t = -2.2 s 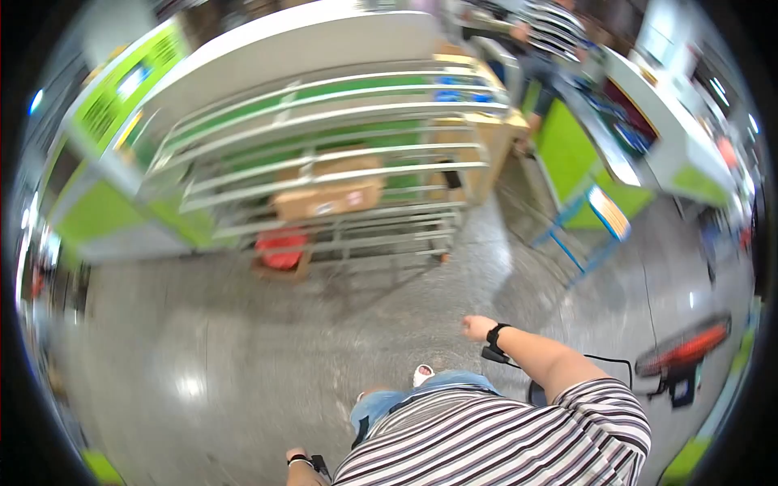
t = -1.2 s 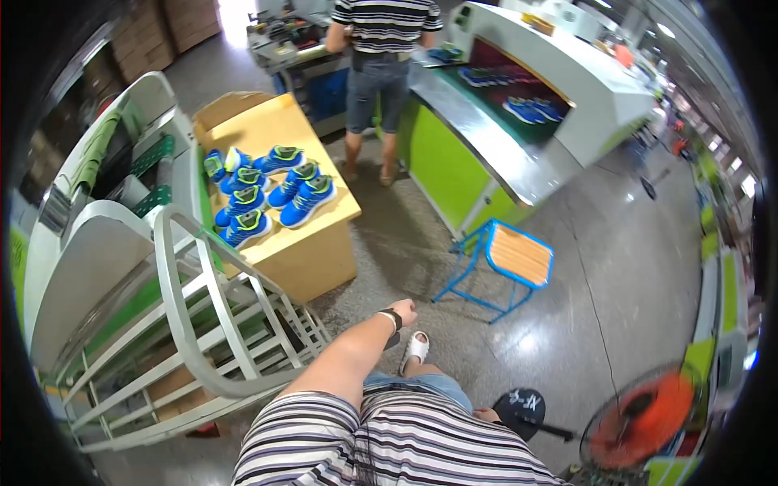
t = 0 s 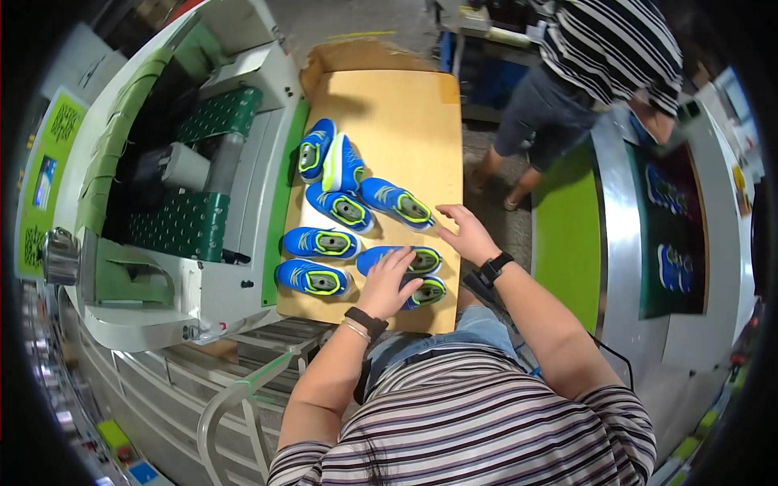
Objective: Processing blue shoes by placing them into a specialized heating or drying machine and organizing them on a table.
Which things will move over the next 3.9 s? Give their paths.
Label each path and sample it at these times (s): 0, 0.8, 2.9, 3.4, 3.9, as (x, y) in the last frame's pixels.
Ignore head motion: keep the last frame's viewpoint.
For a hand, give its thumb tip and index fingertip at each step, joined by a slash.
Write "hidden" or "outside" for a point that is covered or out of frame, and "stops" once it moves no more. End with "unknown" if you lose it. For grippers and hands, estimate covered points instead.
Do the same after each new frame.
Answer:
blue sneaker with lime trim: (343, 164) (371, 153) (146, 207) stops
blue sneaker with lime trim: (396, 203) (396, 203) (396, 203) (428, 180) (207, 116)
blue sneaker with lime trim: hidden (469, 23) (353, 150) (328, 151) (184, 219)
left hand: (416, 280)/(409, 253) (354, 168)/(371, 175) (361, 180)/(333, 178) (335, 167)/(324, 164) (187, 220)/(161, 243)
right hand: (436, 232)/(438, 212) (425, 204)/(424, 167) (376, 159)/(376, 139) (443, 196)/(445, 167) (220, 129)/(214, 99)

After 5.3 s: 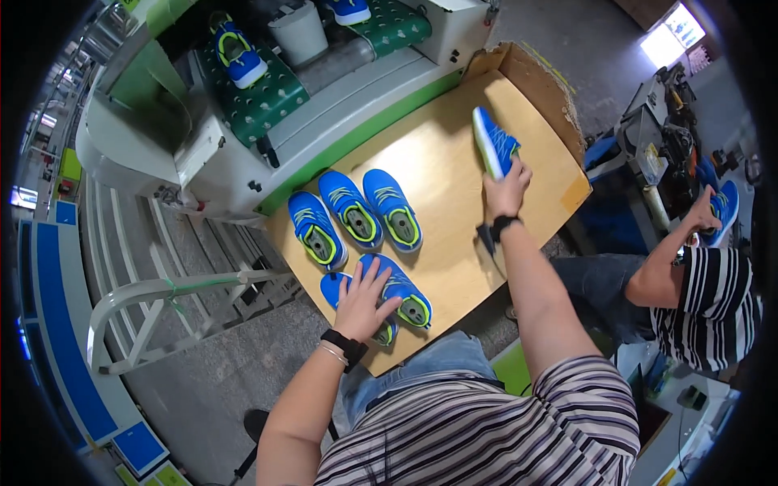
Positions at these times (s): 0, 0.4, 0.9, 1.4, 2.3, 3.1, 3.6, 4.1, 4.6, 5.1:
blue sneaker with lime trim: (391, 210) (391, 210) (407, 204) (403, 41) (346, 0) (346, 0) (346, 0) (346, 0) (346, 0) hidden
blue sneaker with lime trim: (350, 209) (350, 209) (350, 209) (350, 209) (350, 209) (350, 209) (360, 197) (373, 8) outside outside
blue sneaker with lime trim: (495, 143) (461, 203) (336, 88) (249, 62) (249, 62) (249, 62) (249, 62) (249, 62) (249, 62) hidden
blue sneaker with lime trim: (722, 213) (722, 213) hidden hidden (490, 116) (381, 265) (243, 70) (233, 61) stops
left hand: (397, 303)/(386, 271) (473, 233)/(446, 196) (353, 97)/(300, 83) (326, 196)/(293, 158) (393, 317)/(380, 279) (350, 279)/(363, 244) (283, 99)/(230, 89) (279, 107)/(231, 90) (397, 314)/(390, 280) (401, 269)/(387, 248)
right hand: (491, 175)/(513, 156) (462, 297)/(464, 272) (412, 242)/(422, 207) (421, 68)/(443, 30) (450, 98)/(476, 80) (427, 265)/(402, 231) (371, 202)/(381, 172) (380, 19)/outside (452, 311)/(460, 283) (446, 390)/(450, 384)

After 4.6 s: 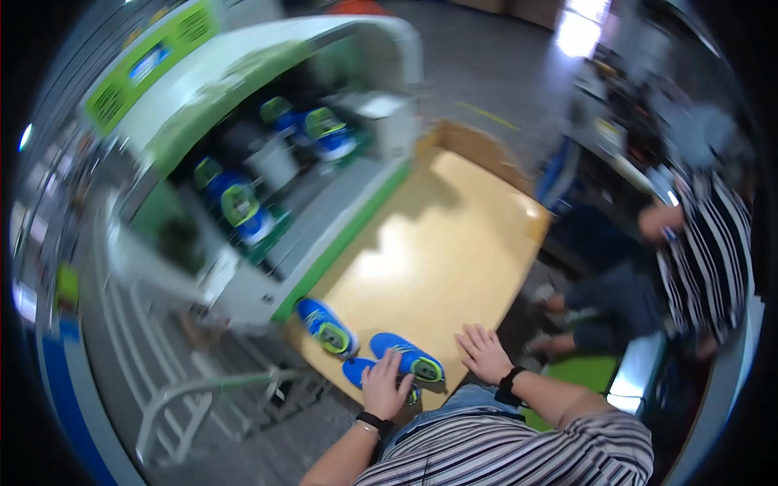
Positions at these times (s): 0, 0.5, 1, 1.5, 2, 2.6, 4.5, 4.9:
blue sneaker with lime trim: (407, 357) (407, 357) (407, 357) (407, 357) (407, 357) (407, 357) (325, 131) (270, 113)
blue sneaker with lime trim: hidden (451, 170) (451, 170) (451, 170) (451, 170) (445, 162) (237, 201) (223, 200)
blue sneaker with lime trim: hidden hidden hidden hidden (639, 135) (639, 135) (639, 135) (414, 259)
left hand: (413, 378)/(397, 353) (404, 341)/(386, 328) (403, 331)/(375, 319) (422, 352)/(402, 334) (417, 363)/(393, 345) (420, 370)/(398, 355) (237, 188)/(204, 198) (333, 384)/(318, 369)
right hand: (463, 361)/(460, 336) (489, 433)/(491, 427) (496, 455)/(498, 456) (504, 444)/(508, 440) (483, 337)/(482, 333) (433, 190)/(449, 156) (333, 135)/(342, 105) (389, 253)/(375, 220)

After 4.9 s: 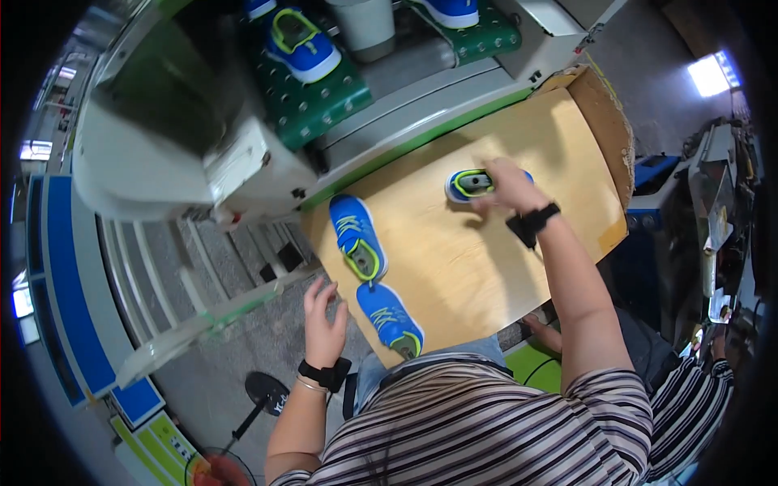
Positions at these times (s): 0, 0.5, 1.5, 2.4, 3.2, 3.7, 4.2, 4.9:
blue sneaker with lime trim: (390, 321) (391, 309) (407, 335) (398, 317) stops
blue sneaker with lime trim: (480, 186) (449, 270) (450, 296) (433, 310) stops
blue sneaker with lime trim: hidden hidden (644, 295) (644, 295) (479, 232) (474, 286) (476, 291) (474, 301)
left hand: (345, 307)/(334, 283) (386, 298)/(363, 277) (416, 340)/(406, 304) (415, 344)/(404, 302) (398, 317)/(367, 274) (403, 318)/(369, 270) (394, 315)/(371, 270) (374, 267)/(363, 255)
right hand: (470, 183)/(473, 139) (450, 312)/(462, 277) (433, 311)/(463, 282) (427, 295)/(449, 258) (482, 251)/(481, 220) (468, 304)/(493, 276) (470, 299)/(494, 275) (466, 310)/(493, 286)

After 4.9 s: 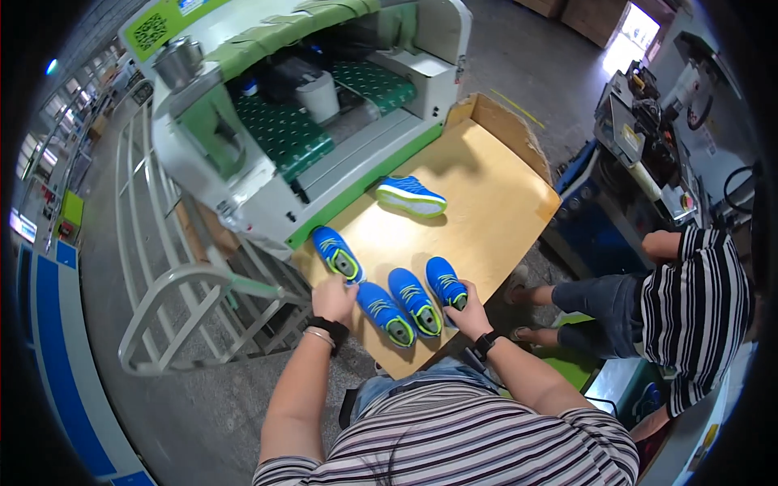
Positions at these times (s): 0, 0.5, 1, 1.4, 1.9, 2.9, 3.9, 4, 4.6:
blue sneaker with lime trim: (415, 303) (415, 303) (415, 303) (415, 303) (412, 304) (412, 286) (410, 303) stops
blue sneaker with lime trim: (446, 284) (474, 267) (451, 180) (358, 52) (320, 66) stops
blue sneaker with lime trim: (411, 196) (410, 203) (390, 175) (285, 107) (254, 108) stops
blue sneaker with lime trim: hidden hidden hidden hidden hidden (411, 208) (411, 208) (411, 208) (453, 245)
left hand: (358, 287)/(347, 282) (393, 198)/(371, 187) (374, 200)/(375, 199) (299, 128)/(261, 133) (359, 329)/(339, 307) (356, 410)/(355, 411) (335, 395)/(330, 393) (335, 396)/(329, 395) (356, 342)/(343, 328)
right hand: (447, 308)/(463, 281) (469, 306)/(488, 275) (463, 221)/(481, 192) (363, 87)/(373, 61) (425, 306)/(424, 285) (424, 294)/(426, 266) (425, 256)/(436, 232) (430, 242)/(443, 215) (485, 254)/(479, 229)

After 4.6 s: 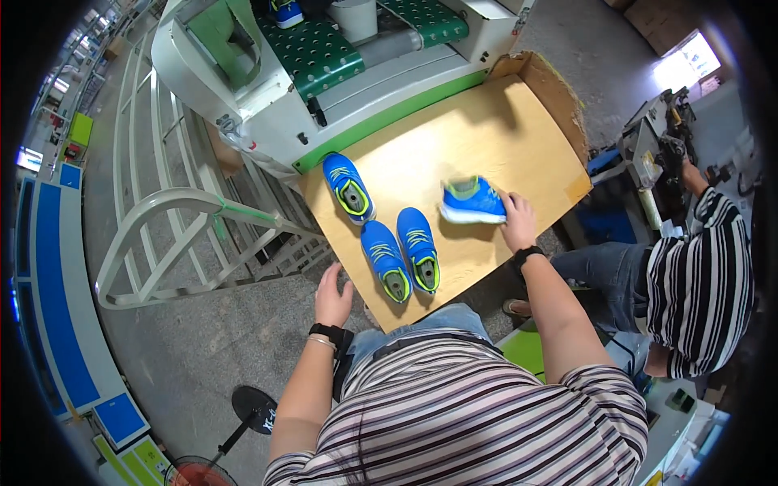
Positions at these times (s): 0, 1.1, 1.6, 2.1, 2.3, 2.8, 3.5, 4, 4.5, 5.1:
blue sneaker with lime trim: (473, 202) (454, 253) (454, 235) (447, 245) stops
blue sneaker with lime trim: (704, 181) (704, 181) (704, 181) (484, 108) (473, 111) (511, 208) (478, 245) (478, 247) (488, 243) (504, 227)
blue sneaker with lime trim: hidden hidden hidden hidden hidden hidden hidden (538, 151) (538, 151) (504, 145)
left hand: (350, 284)/(339, 266) (377, 294)/(363, 252) (362, 277)/(349, 247) (374, 296)/(350, 261) (373, 303)/(349, 262) (365, 294)/(347, 252) (390, 301)/(364, 243) (389, 298)/(369, 249) (368, 224)/(362, 215) (478, 173)/(492, 125)
right hand: (501, 217)/(501, 191) (443, 270)/(469, 248) (446, 264)/(465, 238) (498, 135)/(509, 116) (481, 145)/(493, 136) (524, 202)/(521, 200) (472, 253)/(499, 228) (472, 254)/(498, 231) (468, 261)/(496, 237) (473, 278)/(495, 247)

